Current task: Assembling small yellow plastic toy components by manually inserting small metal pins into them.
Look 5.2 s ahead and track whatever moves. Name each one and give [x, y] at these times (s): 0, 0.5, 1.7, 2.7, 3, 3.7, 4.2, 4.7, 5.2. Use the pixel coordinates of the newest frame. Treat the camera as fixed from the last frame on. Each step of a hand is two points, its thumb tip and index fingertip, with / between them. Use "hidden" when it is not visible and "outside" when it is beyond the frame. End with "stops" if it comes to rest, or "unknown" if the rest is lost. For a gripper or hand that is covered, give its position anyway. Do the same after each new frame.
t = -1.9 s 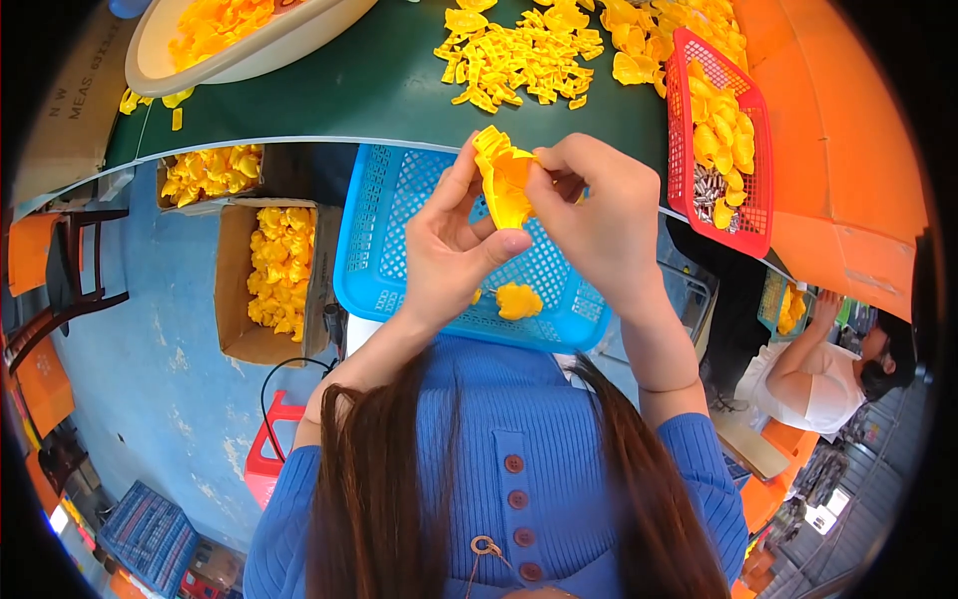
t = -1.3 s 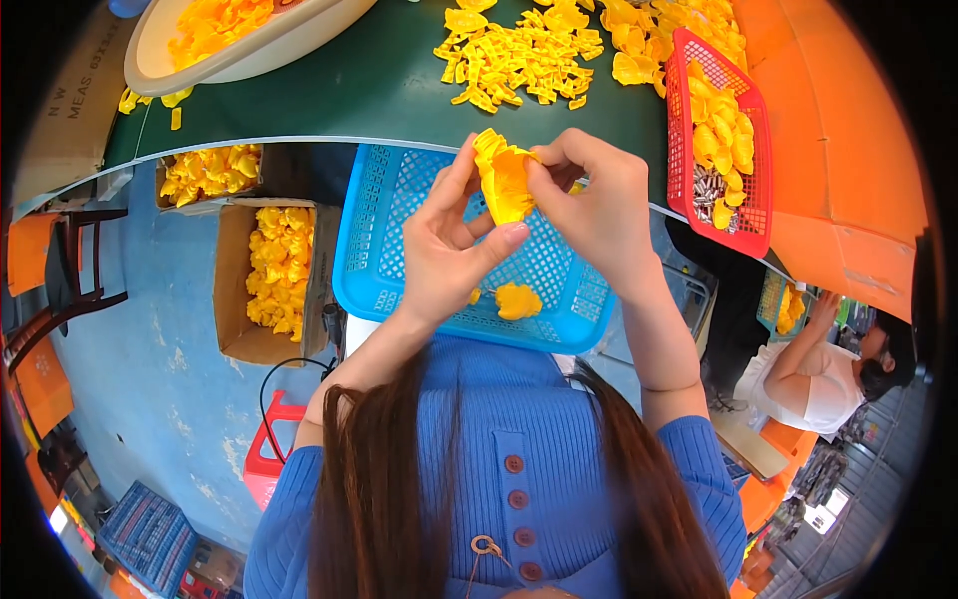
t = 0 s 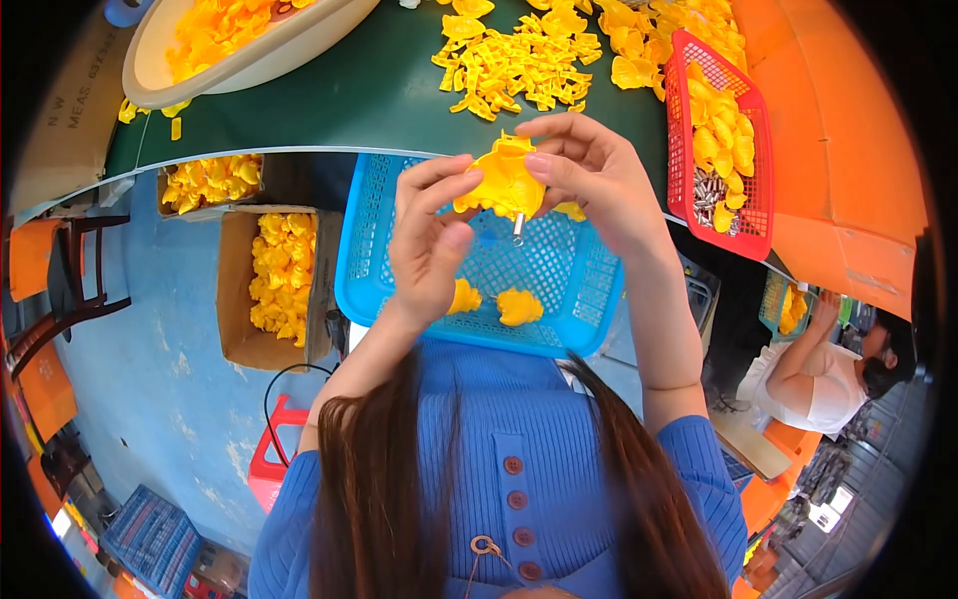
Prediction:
yellow plastic toy shell half with pin: [503, 181] [423, 188] [369, 190] [498, 206] [502, 201] [508, 206] stops
yellow plastic toy shell half: hidden hidden outside [578, 152] [589, 152] [519, 190] stops
small metal pin: [518, 226] [432, 238] [373, 235] [466, 233] [476, 226] [488, 227] [496, 227] stops
left hand: [488, 230]/[476, 174] [477, 238]/[371, 166] [414, 234]/[333, 162] [509, 251]/[469, 144] [511, 243]/[477, 155] unknown
right hand: [533, 164]/[518, 137] [466, 173]/[454, 146] outside [584, 178]/[595, 136] [585, 180]/[596, 136] [523, 230]/[529, 172] stops

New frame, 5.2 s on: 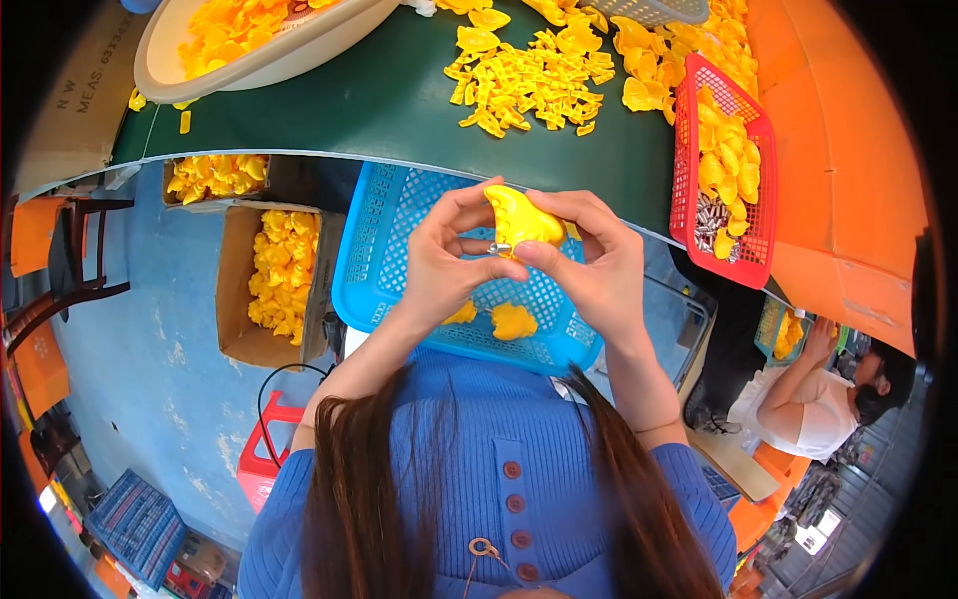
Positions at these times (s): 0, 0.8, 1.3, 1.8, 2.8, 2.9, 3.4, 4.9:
yellow plastic toy shell half with pin: [515, 232] [500, 213] [519, 254] [511, 258] [486, 232] [506, 238] [516, 257] [473, 268]
yellow plastic toy shell half: [522, 216] [504, 204] [524, 243] [512, 249] [484, 222] [507, 232] [516, 257] [473, 268]
small metal pin: [500, 249] [464, 231] [473, 272] [455, 256] hidden hidden [456, 271] hidden
left hand: [530, 276]/[498, 183] [530, 242]/[498, 167] [543, 291]/[519, 202] [513, 296]/[503, 206] [467, 231]/[486, 205] [475, 225]/[497, 202] [530, 308]/[520, 225] [464, 257]/[458, 237]
right hand: [523, 253]/[532, 200] [513, 244]/[521, 192] [549, 291]/[537, 197] [541, 297]/[549, 232] [519, 266]/[528, 221] [528, 269]/[537, 220] [548, 274]/[537, 226] [590, 46]/[594, 44]

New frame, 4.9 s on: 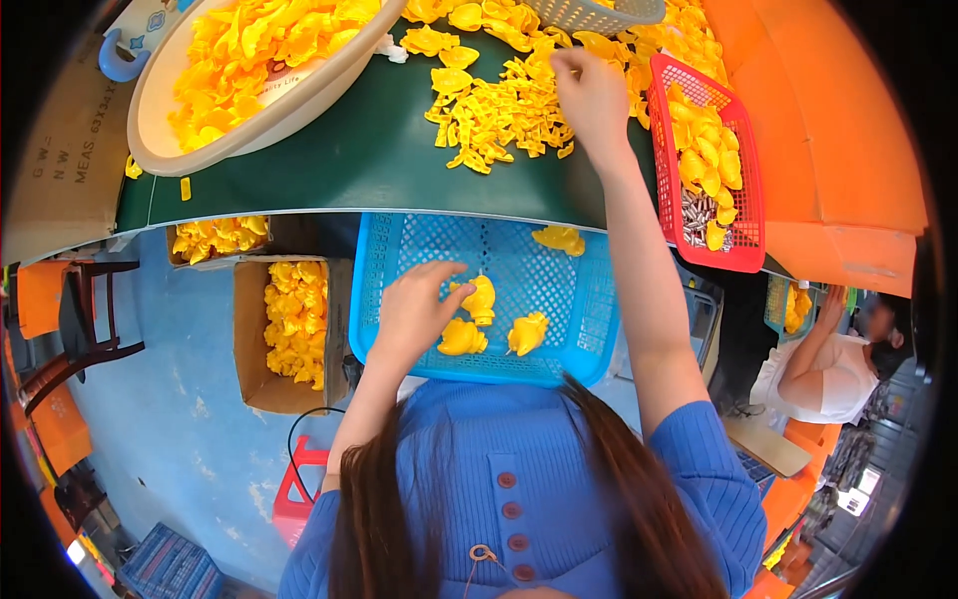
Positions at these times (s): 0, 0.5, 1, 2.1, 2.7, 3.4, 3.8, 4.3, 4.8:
yellow plastic toy shell half: hidden hidden [449, 269] [460, 261] [459, 269] [478, 267] [425, 252] [419, 255] [449, 267]
small yellow plastic clip: hidden hidden hidden [490, 219] [463, 238] hidden hidden [551, 291] [531, 277]
left hand: [469, 289]/[461, 270] [461, 287]/[457, 270] [414, 235]/[473, 227] [418, 233]/[477, 229] [425, 239]/[473, 258] [447, 240]/[494, 252] [392, 232]/[440, 245] [391, 234]/[429, 245] [419, 242]/[456, 253]
right hand: [557, 66]/[561, 63] [574, 49]/[583, 50] [478, 243]/[478, 235] [508, 217]/[504, 206] [488, 248]/[482, 237] [496, 286]/[473, 277] [503, 281]/[492, 279] [561, 280]/[564, 268] [547, 292]/[546, 284]

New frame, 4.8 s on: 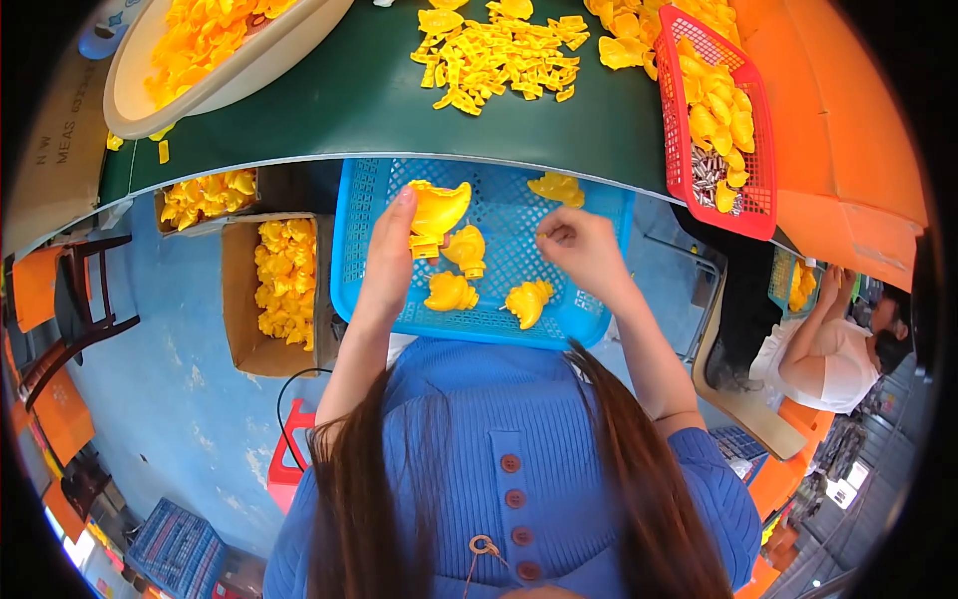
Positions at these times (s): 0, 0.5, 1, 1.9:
yellow plastic toy shell half: [436, 216] [475, 235] [477, 230] [513, 205]
small yellow plastic clip: [526, 228] [488, 200] [480, 195] hidden
left hand: [402, 189]/[444, 202] [449, 199]/[492, 228] [450, 193]/[490, 220] [475, 187]/[520, 196]
right hand: [544, 246]/[543, 238] [512, 215]/[505, 201] [510, 212]/[501, 199] [542, 228]/[539, 196]

